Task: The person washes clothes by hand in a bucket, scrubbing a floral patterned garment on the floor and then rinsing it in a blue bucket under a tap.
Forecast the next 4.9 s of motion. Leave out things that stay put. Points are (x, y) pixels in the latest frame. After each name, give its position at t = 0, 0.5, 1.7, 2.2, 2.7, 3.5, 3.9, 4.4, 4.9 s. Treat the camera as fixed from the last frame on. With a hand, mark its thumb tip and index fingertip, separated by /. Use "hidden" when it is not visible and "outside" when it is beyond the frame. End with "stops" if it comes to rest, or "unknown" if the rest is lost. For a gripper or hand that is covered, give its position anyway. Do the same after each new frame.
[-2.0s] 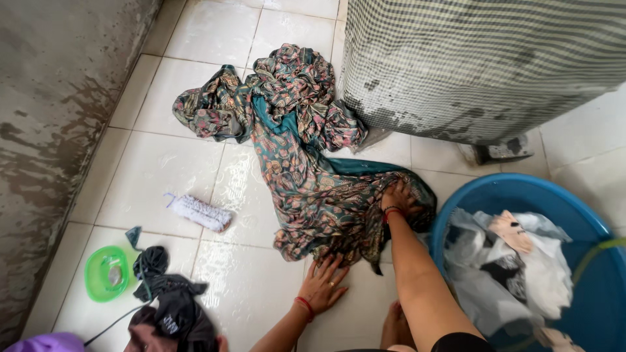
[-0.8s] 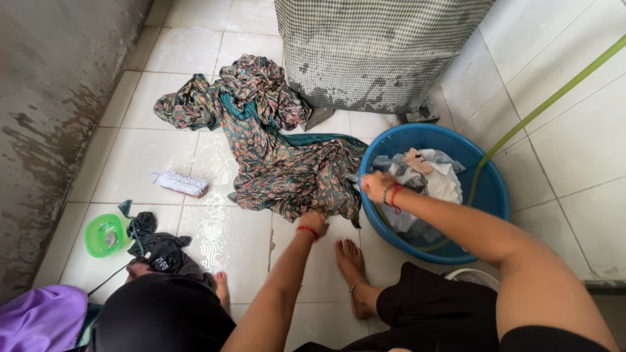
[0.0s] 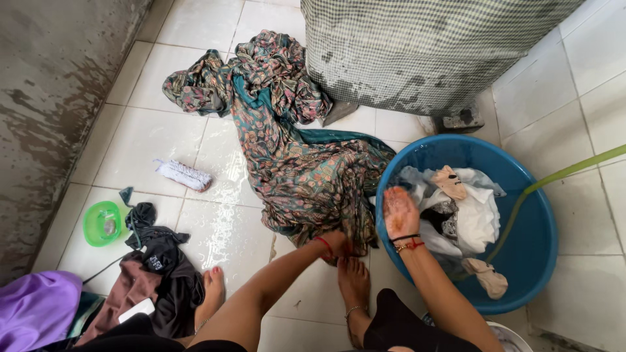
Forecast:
floral patterned garment: (284, 152) (287, 145) (283, 148) (288, 147) (288, 145) (289, 149) (297, 149) stops
left hand: (343, 244)/(345, 243) (282, 187)/(253, 183) (309, 235)/(313, 214) (309, 220)/(309, 199) (375, 250)/(376, 238) (356, 259)/(356, 244) (324, 231)/(319, 208) (364, 248)/(358, 218) (334, 231)/(333, 219)
right hand: (404, 192)/(395, 189) (329, 246)/(327, 237) (419, 170)/(409, 163) (414, 169)/(408, 165) (416, 166)/(406, 154) (419, 171)/(408, 162) (413, 169)/(407, 163) (422, 171)/(411, 162) (418, 178)/(411, 171)

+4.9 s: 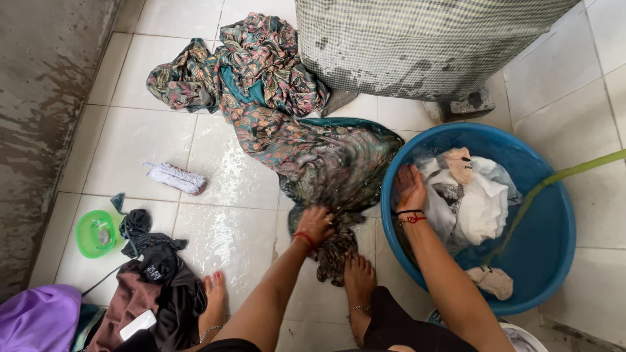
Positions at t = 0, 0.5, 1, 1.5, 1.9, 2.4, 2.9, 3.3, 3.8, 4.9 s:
floral patterned garment: (289, 145) (280, 147) (284, 160) (294, 151) (296, 164) (290, 166) (294, 158) (299, 156) stops
white clothes with black print: (468, 203) (468, 203) (468, 203) (468, 203) (468, 203) (468, 203) (468, 203) (468, 206) (468, 213) (479, 221)
left hand: (332, 229)/(330, 216) (373, 248)/(371, 243) (318, 238)/(312, 209) (369, 244)/(368, 241) (308, 248)/(307, 221) (332, 233)/(326, 209) (325, 197)/(325, 197) (439, 225)/(445, 193) (413, 227)/(417, 212) (418, 213)/(419, 199)
right hand: (417, 170)/(410, 163) (398, 168)/(390, 160) (412, 173)/(406, 164) (408, 169)/(401, 160) (412, 173)/(408, 170) (414, 176)/(405, 173) (462, 202)/(463, 194) (448, 206)/(478, 183) (464, 212)/(463, 203) (467, 209)/(459, 194)

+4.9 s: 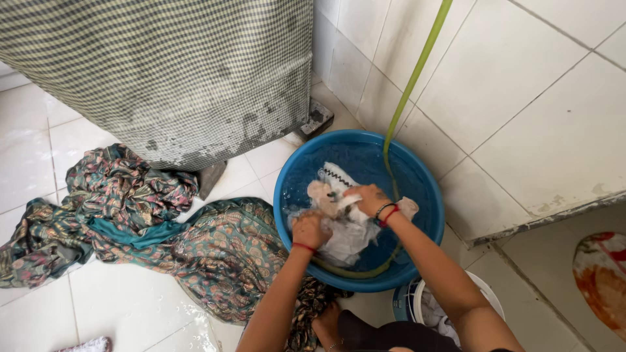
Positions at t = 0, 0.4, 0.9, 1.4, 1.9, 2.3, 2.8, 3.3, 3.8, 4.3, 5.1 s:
white clothes with black print: (344, 217) (360, 198) (342, 212) (341, 199) (343, 198) (348, 195) (336, 226) (352, 212) (347, 221) (348, 217) (333, 230)
left hand: (328, 229)/(322, 218) (338, 200)/(331, 190) (359, 175)/(359, 162) (273, 136)/(268, 131) (310, 217)/(301, 205) (300, 215)/(302, 212) (341, 186)/(334, 173) (311, 219)/(301, 203) (311, 202)/(312, 189) (311, 201)/(307, 185) (312, 218)/(310, 201)
right hand: (359, 203)/(347, 195) (399, 150)/(388, 137) (343, 209)/(344, 185) (398, 183)/(408, 178) (332, 211)/(332, 191) (338, 224)/(337, 211) (329, 201)/(331, 179) (354, 154)/(354, 136) (361, 170)/(386, 177) (368, 171)/(370, 173) (332, 235)/(334, 227)

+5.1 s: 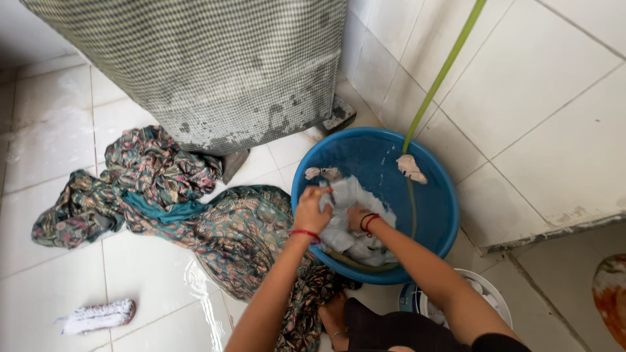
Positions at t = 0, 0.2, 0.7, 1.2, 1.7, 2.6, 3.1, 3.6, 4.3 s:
white clothes with black print: (352, 220) (362, 223) (377, 142) outside (522, 38) stops
peach sock: (322, 173) (322, 173) (322, 173) (322, 173) (322, 173) (328, 190) hidden hidden (350, 198)
peach sock: (411, 168) (411, 168) (411, 168) (411, 168) (415, 169) (330, 192) hidden hidden (364, 202)
left hand: (333, 205)/(333, 189) (348, 238)/(333, 197) (357, 251)/(329, 199) (357, 245)/(333, 203) (355, 246)/(333, 201) (349, 246)/(327, 232) (347, 243)/(327, 230) stops
right hand: (350, 228)/(351, 221) (359, 225)/(358, 219) (402, 47)/(397, 31) outside (414, 154)/(416, 149) (329, 199)/(322, 194) (325, 198)/(322, 193) (331, 190)/(338, 180) (338, 197)/(340, 200)

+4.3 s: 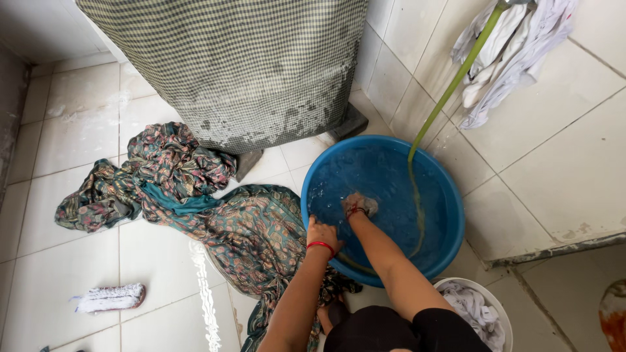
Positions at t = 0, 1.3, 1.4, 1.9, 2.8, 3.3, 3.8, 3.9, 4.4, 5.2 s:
floral patterned garment: (225, 223) (225, 223) (225, 223) (225, 223) (234, 227) (229, 248) (235, 247) (237, 250) (229, 254) (204, 233)
peach sock: (354, 201) outside outside hidden hidden hidden hidden hidden hidden hidden
peach sock: (368, 206) (548, 7) (548, 7) hidden hidden hidden hidden hidden hidden hidden
left hand: (346, 243)/(330, 233) (343, 240)/(336, 227) (329, 245)/(325, 228) (221, 300)/(215, 288) (274, 255)/(261, 238) (283, 321)/(284, 314) (273, 281)/(262, 271) (281, 285)/(277, 280) (267, 277)/(266, 272) (121, 223)/(123, 232)
right hand: (343, 200)/(345, 203) (546, 37)/(558, 26) (514, 69)/(529, 59) (361, 189)/(366, 188) (338, 240)/(336, 238) (317, 197)/(304, 193) (372, 193)/(374, 190) (359, 197)/(353, 197) (269, 258)/(264, 256) (281, 280)/(291, 283)

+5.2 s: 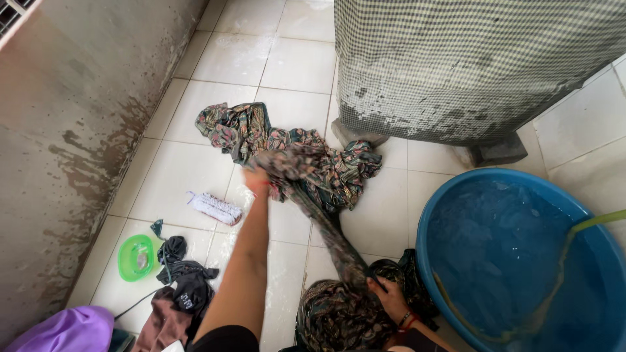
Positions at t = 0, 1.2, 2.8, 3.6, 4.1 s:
floral patterned garment: (313, 200) (295, 201) (313, 181) (312, 202) (316, 209)
left hand: (252, 157)/(249, 166) (204, 142)/(195, 140) (279, 51)/(263, 34) (382, 260)/(382, 240) (319, 262)/(311, 234)
right hand: (364, 284)/(368, 290) (376, 301)/(372, 298) (409, 237)/(412, 224) (467, 222)/(443, 210) (522, 256)/(532, 255)

